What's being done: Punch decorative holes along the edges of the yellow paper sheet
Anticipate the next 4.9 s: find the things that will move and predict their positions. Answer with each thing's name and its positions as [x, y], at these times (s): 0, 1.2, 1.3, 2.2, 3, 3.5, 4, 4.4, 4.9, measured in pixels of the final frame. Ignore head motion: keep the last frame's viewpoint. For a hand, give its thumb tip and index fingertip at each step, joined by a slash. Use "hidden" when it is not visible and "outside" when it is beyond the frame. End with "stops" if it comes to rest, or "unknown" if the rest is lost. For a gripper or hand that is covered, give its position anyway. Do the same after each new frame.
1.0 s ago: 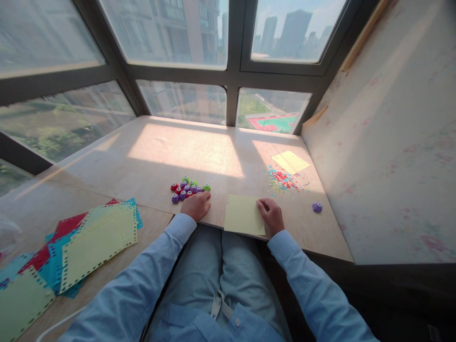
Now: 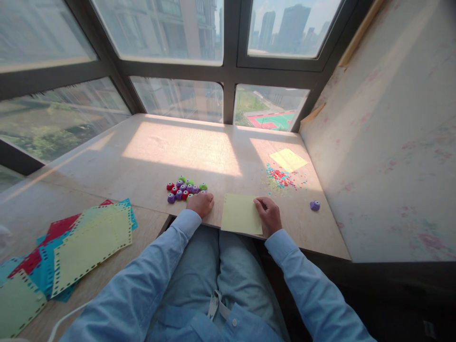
left hand: [212, 200]/[211, 201] [228, 198]/[224, 202] [234, 201]/[229, 203] [252, 201]/[252, 204] [254, 204]/[256, 201] [253, 202]/[257, 201] [257, 204]/[258, 200] [259, 206]/[260, 199] [263, 211]/[261, 198]

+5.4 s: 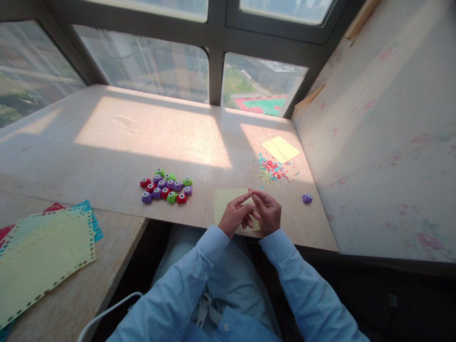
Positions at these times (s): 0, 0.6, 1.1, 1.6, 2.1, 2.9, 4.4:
left hand: [256, 204]/[254, 191] [249, 199]/[251, 195] [215, 197]/[218, 193] [216, 200]/[220, 197] [216, 200]/[220, 198] [225, 196]/[227, 189] [238, 206]/[237, 195]
right hand: [254, 196]/[251, 193] [255, 194]/[254, 195] [259, 194]/[260, 198] [272, 182]/[266, 188] [281, 188]/[280, 188] [304, 198]/[307, 196] [313, 207]/[310, 202]

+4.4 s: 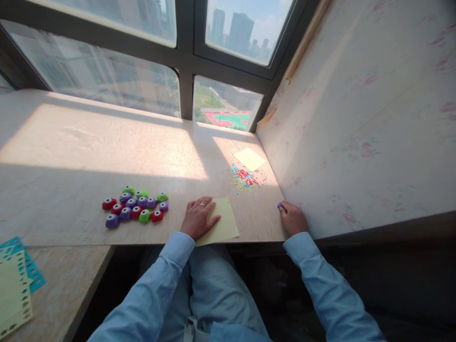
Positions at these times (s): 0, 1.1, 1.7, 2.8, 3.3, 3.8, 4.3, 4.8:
right hand: [280, 207]/[278, 203] [280, 202]/[278, 201] [279, 200]/[277, 203] [272, 194]/[273, 195] [267, 194]/[271, 195] [264, 196]/[266, 199] [256, 200]/[257, 198] [254, 200]/[256, 199]

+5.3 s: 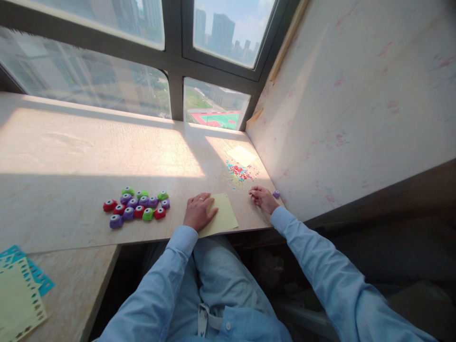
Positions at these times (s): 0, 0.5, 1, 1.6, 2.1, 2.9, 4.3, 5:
right hand: [251, 193]/[252, 192] [249, 192]/[250, 192] [250, 190]/[251, 193] [251, 191]/[252, 192] [252, 189]/[251, 191] [252, 190]/[252, 189] [243, 199]/[242, 197] [247, 196]/[244, 191]

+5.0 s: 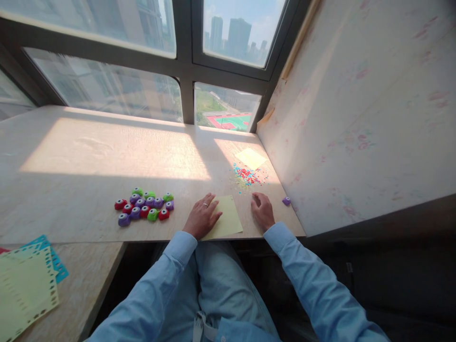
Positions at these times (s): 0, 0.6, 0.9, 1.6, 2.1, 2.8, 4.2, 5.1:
left hand: [220, 212]/[219, 203] [166, 208]/[144, 195] [170, 212]/[126, 199] [166, 206]/[127, 202] [164, 205]/[128, 201] [164, 215]/[159, 207] [169, 214]/[134, 205] [168, 210]/[127, 205]

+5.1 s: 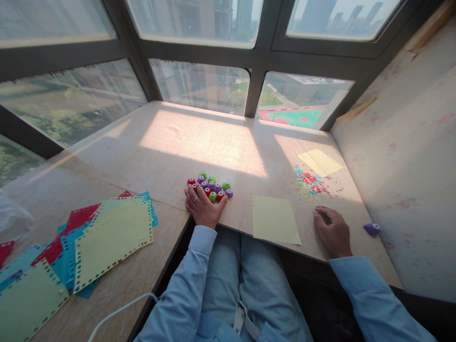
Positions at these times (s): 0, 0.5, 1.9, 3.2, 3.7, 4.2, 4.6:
purple craft punch: hidden hidden hidden [204, 197] [205, 199] [240, 210] [249, 207]
left hand: [225, 196]/[196, 183] [223, 195]/[196, 183] [223, 195]/[195, 181] [217, 197]/[196, 184] [211, 199]/[205, 196] [245, 212]/[241, 207] [253, 210]/[249, 205]

